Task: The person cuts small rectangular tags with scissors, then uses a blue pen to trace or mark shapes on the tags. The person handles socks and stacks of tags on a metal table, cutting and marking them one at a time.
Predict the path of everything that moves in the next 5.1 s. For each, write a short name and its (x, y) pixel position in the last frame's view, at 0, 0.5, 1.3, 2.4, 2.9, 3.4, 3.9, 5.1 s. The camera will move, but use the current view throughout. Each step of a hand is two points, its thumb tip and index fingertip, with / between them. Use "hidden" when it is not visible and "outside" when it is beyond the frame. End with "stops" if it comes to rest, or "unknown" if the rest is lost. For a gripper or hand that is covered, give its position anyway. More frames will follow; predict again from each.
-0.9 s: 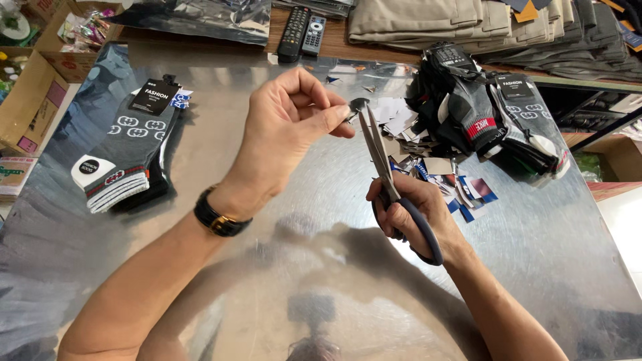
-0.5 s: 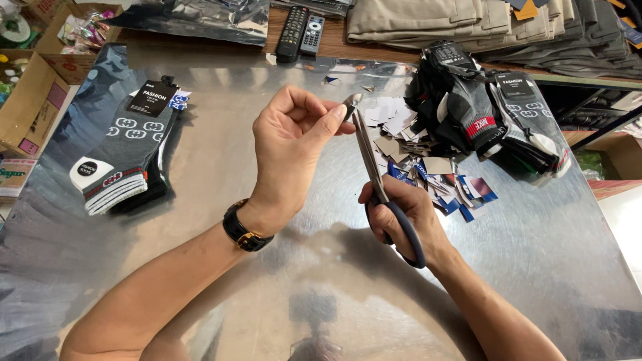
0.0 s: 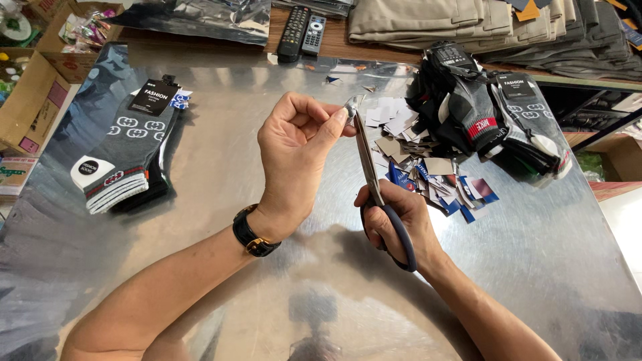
scissors with dark blue handles: (377, 197) (376, 197) (566, 266) (554, 256) stops
small cut paper tag: (352, 106) (354, 108) (319, 163) (299, 222) (311, 222) (315, 225) stops
blue ballpoint pen: (392, 172) (392, 172) (392, 172) (392, 172) (397, 183) (400, 191) (409, 202) (361, 194)
left hand: (340, 115)/(327, 118) (345, 117)/(330, 123) (311, 182)/(317, 157) (294, 199)/(303, 189) (290, 284)/(307, 236) (289, 285)/(307, 234) (292, 291)/(313, 236) (299, 284)/(313, 226)
right hand: (364, 208)/(361, 207) (364, 206)/(360, 209) (551, 281)/(572, 262) (378, 239)/(366, 213) (314, 157)/(301, 139) (398, 192)/(404, 184) (425, 207)/(426, 205) (342, 213)/(348, 209)

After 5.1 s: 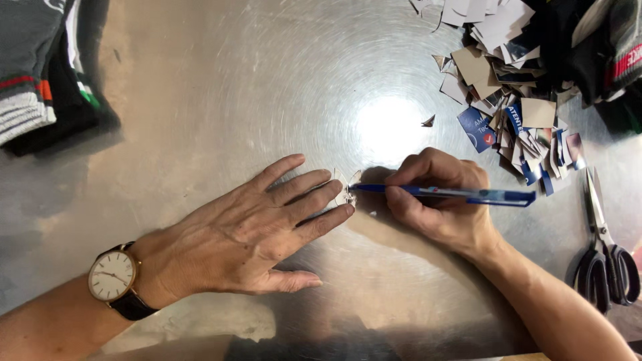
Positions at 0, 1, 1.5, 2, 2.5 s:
left hand: (316, 290)/(345, 211) (319, 288)/(344, 207) (319, 289)/(344, 208) (321, 287)/(347, 203) (316, 290)/(348, 196)
right hand: (388, 190)/(398, 183) (382, 185)/(401, 181) (388, 178)/(407, 175) stops

